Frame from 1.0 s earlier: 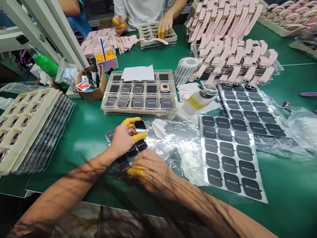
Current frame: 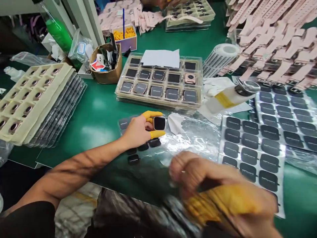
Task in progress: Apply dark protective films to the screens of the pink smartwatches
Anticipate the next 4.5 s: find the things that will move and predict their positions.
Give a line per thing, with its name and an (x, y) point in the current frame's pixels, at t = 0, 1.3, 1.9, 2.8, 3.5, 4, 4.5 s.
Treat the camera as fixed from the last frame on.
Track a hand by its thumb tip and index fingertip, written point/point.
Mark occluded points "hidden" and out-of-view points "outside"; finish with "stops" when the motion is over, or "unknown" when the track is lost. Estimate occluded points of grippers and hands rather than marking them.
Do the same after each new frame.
pink smartwatch body: (159, 123) (164, 137) (163, 132) hidden (175, 76) stops
pink smartwatch body: (190, 78) (190, 78) (190, 78) (190, 71) (157, 135) (155, 123) (157, 131)
small white wiping cloth: (175, 123) (175, 123) (175, 123) (175, 123) (175, 123) (175, 123) (160, 129)
partly used clear sheet of dark films: (140, 144) (140, 144) (140, 144) (139, 136) (138, 149) stops
dark protective film: hidden (165, 137) (160, 132) hidden (175, 76) stops
left hand: (165, 135)/(162, 116) (166, 147)/(170, 130) (172, 147)/(168, 127) (186, 77)/(189, 74) (179, 139)/(162, 134) (169, 135)/(159, 117) (163, 143)/(164, 126)
right hand: (181, 174)/(168, 176) (168, 137)/(170, 132) (167, 128)/(169, 123) (139, 154)/(140, 146) (175, 136)/(169, 134) (173, 131)/(179, 126) (166, 128)/(162, 127)

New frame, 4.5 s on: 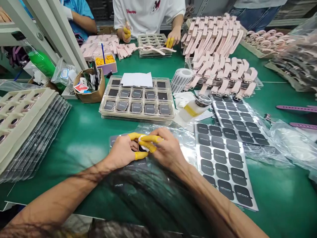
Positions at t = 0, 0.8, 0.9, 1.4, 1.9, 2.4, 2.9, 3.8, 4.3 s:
pink smartwatch body: (142, 145) (145, 142) (141, 146) (139, 136) (141, 138) (147, 148) (147, 148) (139, 136) hidden
small white wiping cloth: (144, 143) (157, 135) (140, 141) (166, 133) stops
partly used clear sheet of dark films: (124, 167) (124, 167) (124, 167) (122, 165) (126, 158) (126, 158) (126, 158) (126, 158) (125, 152)
dark protective film: hidden hidden hidden hidden hidden (148, 148) (148, 148) (139, 136) hidden
left hand: (149, 157)/(148, 139) (149, 155)/(148, 137) (149, 155)/(148, 138) (145, 147)/(140, 133) (147, 150)/(145, 133) (150, 159)/(151, 141) (149, 159)/(151, 142) (145, 136)/(138, 131) (169, 90)/(165, 87)
right hand: (149, 141)/(146, 141) (153, 137)/(153, 135) (153, 138)/(153, 136) (133, 174)/(127, 169) (156, 191)/(159, 193) (147, 148)/(152, 145) (147, 148)/(151, 145) (151, 142)/(149, 141) (131, 164)/(135, 158)

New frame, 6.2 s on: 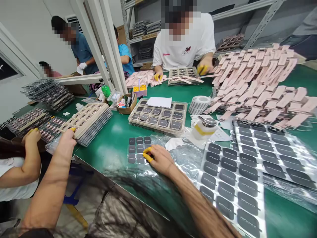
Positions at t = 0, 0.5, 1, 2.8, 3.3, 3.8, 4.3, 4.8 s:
pink smartwatch body: hidden hidden hidden (180, 118) (180, 118) (179, 120) (155, 131) (147, 133)
beige compartment tray of watches: hidden hidden (80, 113) (156, 109) (155, 109) (158, 109) stops
right hand: (143, 154)/(144, 156) (143, 155)/(143, 155) (142, 155)/(143, 154) (143, 155)/(144, 154) (142, 154)/(144, 154) (143, 154)/(144, 152) (159, 145)/(159, 139) (163, 145)/(169, 152)

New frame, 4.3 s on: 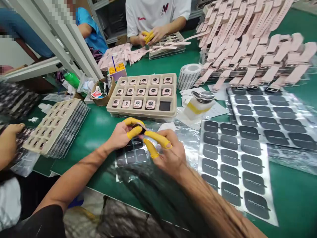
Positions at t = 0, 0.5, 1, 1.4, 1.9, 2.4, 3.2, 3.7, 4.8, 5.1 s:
pink smartwatch body: (139, 130) (132, 131) (140, 135) (140, 136) (139, 137) (134, 130) (143, 138) stops
small white wiping cloth: (167, 127) (167, 127) (158, 136) (145, 137) (144, 136) (167, 128) stops
partly used clear sheet of dark films: (131, 155) (131, 155) (131, 155) (131, 155) (131, 155) (128, 149) (122, 138) stops
left hand: (146, 127)/(144, 125) (140, 131)/(143, 127) (147, 146)/(148, 131) (146, 148)/(149, 134) (147, 149)/(149, 134) (143, 140)/(142, 127) (148, 148)/(149, 134) stops
right hand: (149, 142)/(147, 136) (154, 140)/(162, 145) (155, 133)/(155, 132) (148, 136)/(146, 134) (151, 134)/(151, 133) unknown

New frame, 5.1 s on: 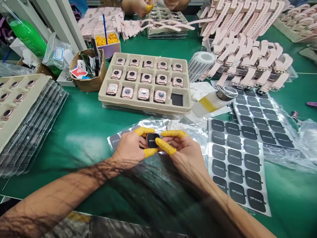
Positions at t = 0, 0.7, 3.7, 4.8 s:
pink smartwatch body: (153, 140) (154, 141) (178, 100) (178, 100)
pink smartwatch body: (160, 96) (160, 96) (163, 155) (150, 142)
small white wiping cloth: (176, 125) (176, 125) (176, 125) (150, 138)
dark protective film: (153, 140) (154, 141) (178, 100) (178, 100)
left hand: (157, 153)/(155, 134) (158, 153)/(155, 135) (169, 155)/(164, 151) (155, 154)/(154, 135)
right hand: (155, 145)/(161, 136) (157, 140)/(160, 138) (173, 160)/(173, 162) (156, 139)/(154, 139)

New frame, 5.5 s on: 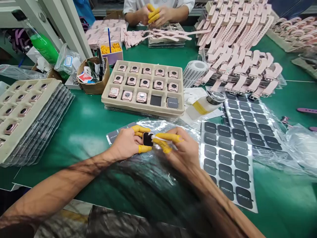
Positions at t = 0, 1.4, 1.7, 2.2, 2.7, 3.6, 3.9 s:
pink smartwatch body: (148, 139) (144, 125) (150, 139) (151, 141) (151, 141) (152, 96) (152, 96)
small white wiping cloth: (155, 139) (136, 168) hidden hidden hidden hidden hidden
partly used clear sheet of dark films: (124, 140) (124, 140) (124, 140) (124, 140) (124, 140) (126, 145) (126, 148)
dark protective film: hidden hidden (158, 140) (152, 141) (151, 141) (152, 96) (152, 96)
left hand: (151, 151)/(150, 134) (148, 135)/(144, 122) (153, 151)/(153, 132) (152, 152)/(153, 135) (153, 152)/(153, 135) (153, 87)/(149, 83) (135, 93)/(137, 91)
right hand: (155, 137)/(153, 135) (152, 163)/(151, 169) (159, 137)/(163, 135) (151, 140)/(156, 136) (151, 139)/(156, 136) (134, 152)/(136, 153) (134, 153)/(135, 154)

